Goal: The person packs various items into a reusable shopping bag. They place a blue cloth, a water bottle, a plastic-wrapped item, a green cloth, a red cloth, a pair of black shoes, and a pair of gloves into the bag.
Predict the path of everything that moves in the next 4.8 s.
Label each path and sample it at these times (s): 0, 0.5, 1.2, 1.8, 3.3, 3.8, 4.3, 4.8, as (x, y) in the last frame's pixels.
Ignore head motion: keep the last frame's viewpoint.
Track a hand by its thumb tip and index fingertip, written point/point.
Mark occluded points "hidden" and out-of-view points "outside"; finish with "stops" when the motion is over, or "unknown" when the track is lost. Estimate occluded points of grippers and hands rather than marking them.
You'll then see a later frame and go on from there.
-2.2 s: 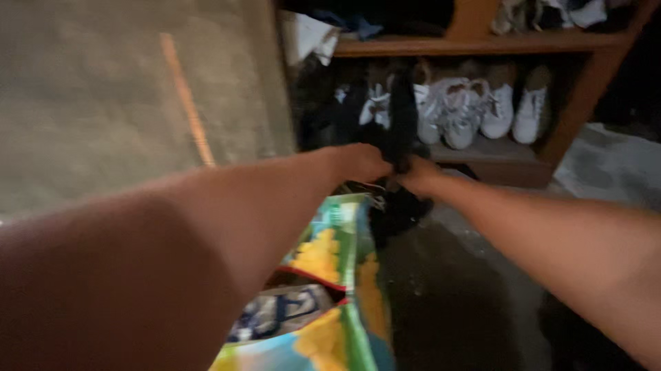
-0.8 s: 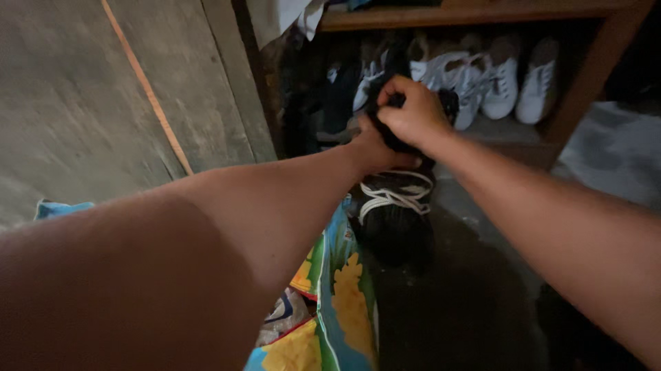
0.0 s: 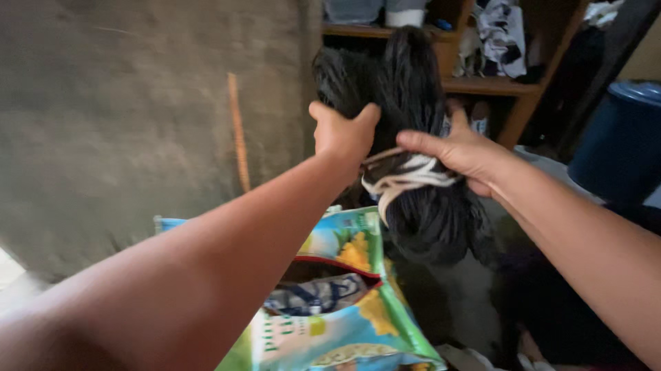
black fabric bundle tied with white cord: (411, 155) (335, 198) (288, 195) (289, 263) (316, 283) (304, 285) (315, 292) (313, 292)
pineapple-print shopping bag: (320, 314) (320, 314) (316, 312) (311, 335) (250, 355) outside stops
left hand: (376, 112)/(327, 111) (299, 238)/(262, 196) (258, 247)/(258, 230) (240, 336)/(247, 306) (235, 249)/(223, 235) (272, 257)/(253, 253) (295, 258)/(280, 241) (297, 256)/(294, 256)
right hand: (405, 138)/(448, 115) (337, 187)/(342, 152) (306, 182)/(295, 138) (295, 252)/(270, 193) (320, 289)/(308, 213) (335, 285)/(324, 238) (344, 287)/(325, 248) (331, 295)/(320, 246)

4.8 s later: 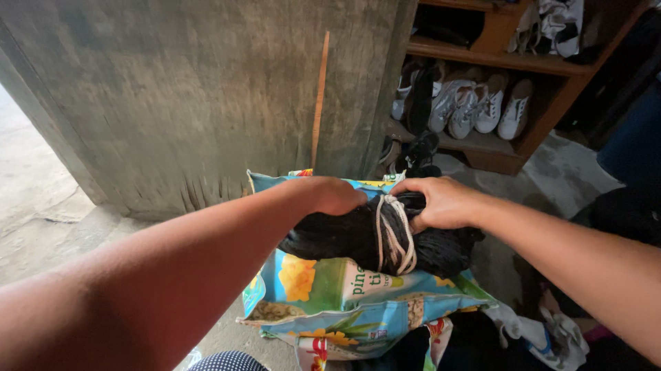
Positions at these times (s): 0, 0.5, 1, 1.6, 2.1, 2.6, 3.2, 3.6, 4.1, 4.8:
black fabric bundle tied with white cord: (380, 235) (383, 243) (386, 248) (384, 239) (368, 234) (377, 236) (354, 233) (370, 231) (364, 229) (357, 236)
pineapple-print shopping bag: (353, 289) (353, 295) (349, 294) (350, 283) (343, 276) (347, 280) (336, 271) (347, 278) (339, 277) (339, 279)
left hand: (364, 204)/(355, 206) (343, 207)/(342, 201) (341, 204)/(341, 197) (336, 193)/(337, 177) (337, 194)/(344, 178) (330, 181)/(331, 169) (343, 185)/(349, 171) (356, 181)/(362, 176) (361, 179)/(357, 171) (370, 184)/(376, 174)
right hand: (406, 234)/(393, 195) (427, 241)/(389, 202) (423, 244)/(386, 207) (402, 249)/(382, 202) (391, 233)/(382, 197) (400, 230)/(398, 196) (376, 226)/(375, 189) (431, 244)/(437, 208) (414, 245)/(405, 193) (401, 251)/(394, 202)

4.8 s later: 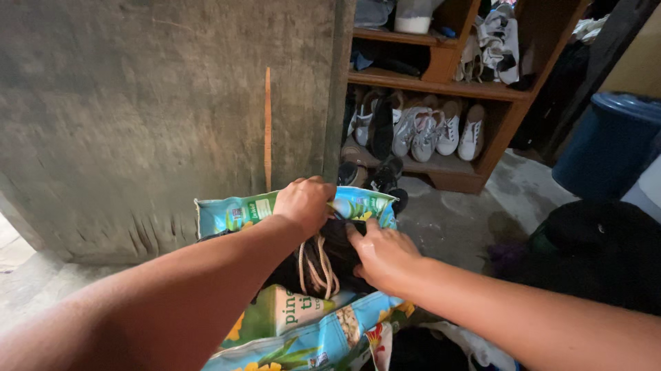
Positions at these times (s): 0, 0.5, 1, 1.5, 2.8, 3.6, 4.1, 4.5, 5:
black fabric bundle tied with white cord: (315, 264) (316, 262) (309, 271) (301, 268) (316, 267) (308, 255) (312, 257) (305, 249) (307, 239)
pineapple-print shopping bag: (294, 311) (295, 310) (294, 311) (302, 311) (315, 316) (314, 311) (314, 308) (310, 309) (304, 305)
left hand: (327, 210)/(331, 200) (334, 203)/(344, 199) (343, 212)/(349, 205) (326, 218)/(328, 205) (286, 270)/(288, 261) (277, 246)/(270, 245) (281, 258)/(278, 257) (281, 231)/(279, 231) (274, 260)/(276, 259)
right hand: (359, 276)/(351, 227) (360, 268)/(359, 228) (348, 262)/(332, 235) (344, 257)/(339, 225) (295, 208)/(300, 207) (364, 263)/(381, 237) (347, 271)/(353, 248) (333, 274)/(339, 262) (287, 290)/(297, 282)

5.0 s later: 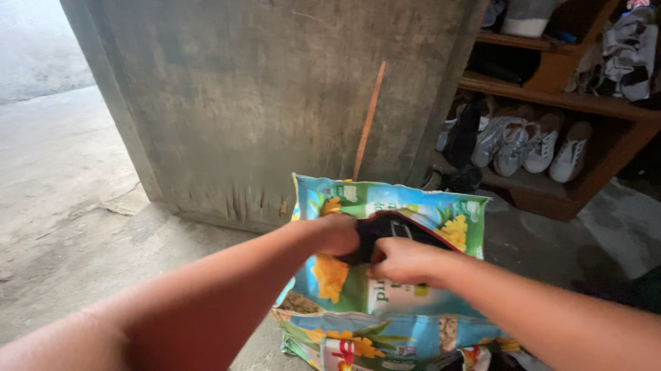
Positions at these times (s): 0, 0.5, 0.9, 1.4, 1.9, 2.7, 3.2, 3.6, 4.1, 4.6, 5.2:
black fabric bundle tied with white cord: (382, 233) (339, 226) (388, 244) (404, 252) (410, 250) (428, 264) (413, 263) stops
pineapple-print shopping bag: (380, 294) (386, 296) (383, 288) (374, 286) (386, 291) (379, 295) (359, 284) (361, 289) (365, 288) (372, 297) (372, 297)
left hand: (350, 246)/(351, 246) (390, 263)/(386, 245) (367, 250)/(367, 247) (393, 251)/(392, 245) (401, 257)/(396, 246) (410, 248)/(388, 229) (404, 260)/(390, 257) (422, 262)/(390, 261) (437, 254)/(417, 247) (565, 330)/(551, 319) outside
right hand: (366, 275)/(375, 271) (383, 290)/(380, 272) (404, 269)/(404, 266) (438, 265)/(439, 265) (438, 258)/(437, 258) (464, 265)/(457, 263) (458, 272)/(451, 267) (459, 250)/(454, 250) (530, 246)/(525, 248) (564, 334)/(558, 334) outside

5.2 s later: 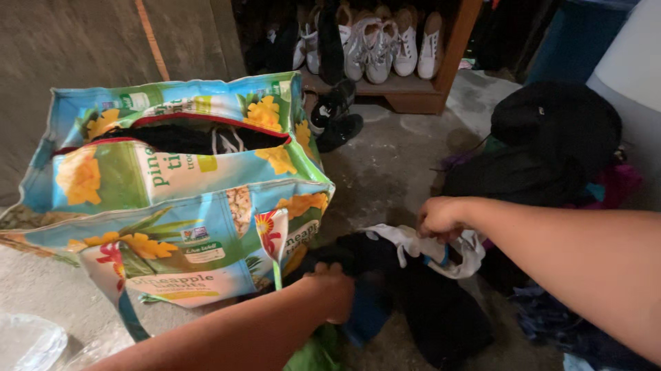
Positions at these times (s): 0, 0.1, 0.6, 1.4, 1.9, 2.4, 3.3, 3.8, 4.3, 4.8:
blue cloth: (362, 307) (361, 309) (356, 307) (363, 305) (335, 289) (366, 315) stops
green cloth with white print: (315, 352) (315, 352) (315, 352) (315, 352) outside (377, 231) (391, 238) (414, 229) (448, 228) (473, 205)
left hand: (339, 313)/(349, 292) (328, 318)/(337, 292) (321, 306)/(325, 296) (337, 313)/(349, 286) (333, 342)/(336, 339) (373, 214)/(375, 208) (413, 206)/(400, 203) (425, 187)/(417, 197) (452, 184)/(431, 184) (479, 151)/(475, 148)
right hand: (421, 236)/(421, 236) (415, 240)/(414, 241) (374, 254)/(371, 245) (375, 253)/(368, 240) (397, 253)/(389, 241) (389, 173)/(384, 200) (395, 193)/(390, 193) (410, 180)/(416, 191) (445, 171)/(446, 190) (477, 206)/(462, 202)

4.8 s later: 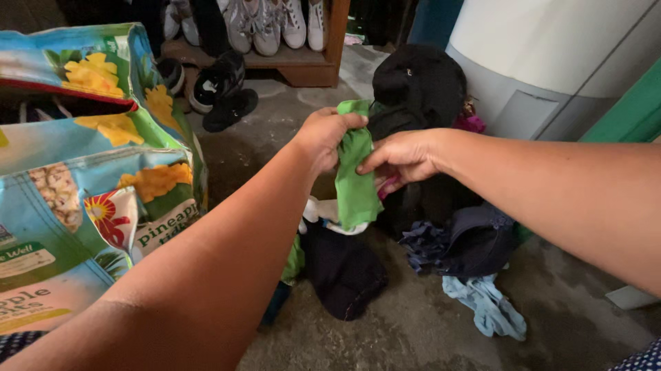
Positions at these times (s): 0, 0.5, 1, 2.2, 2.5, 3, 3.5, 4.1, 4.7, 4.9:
green cloth with white print: (356, 170) (353, 168) (369, 172) (362, 230) (367, 238) (346, 162) (329, 105) (323, 144) (320, 145) (316, 146)
plain green cloth: (293, 260) (293, 260) (284, 258) (291, 180) (296, 200) (280, 196) (258, 175) (256, 185) (244, 192) (248, 189)
left hand: (360, 118)/(358, 116) (318, 124)/(315, 122) (306, 196)/(297, 193) (293, 126)/(284, 118) (305, 160)/(305, 154) (286, 137)/(292, 145) (264, 111)/(277, 121) (270, 113)/(280, 124) (295, 132)/(291, 128) (292, 141)/(278, 120)
right hand: (363, 171)/(352, 170) (370, 168)/(366, 162) (362, 150)/(360, 145) (357, 170)/(350, 167) (353, 218)/(341, 214) (344, 134)/(348, 130) (342, 85)/(340, 85) (322, 108)/(303, 104) (323, 97)/(312, 91) (336, 102)/(327, 96)

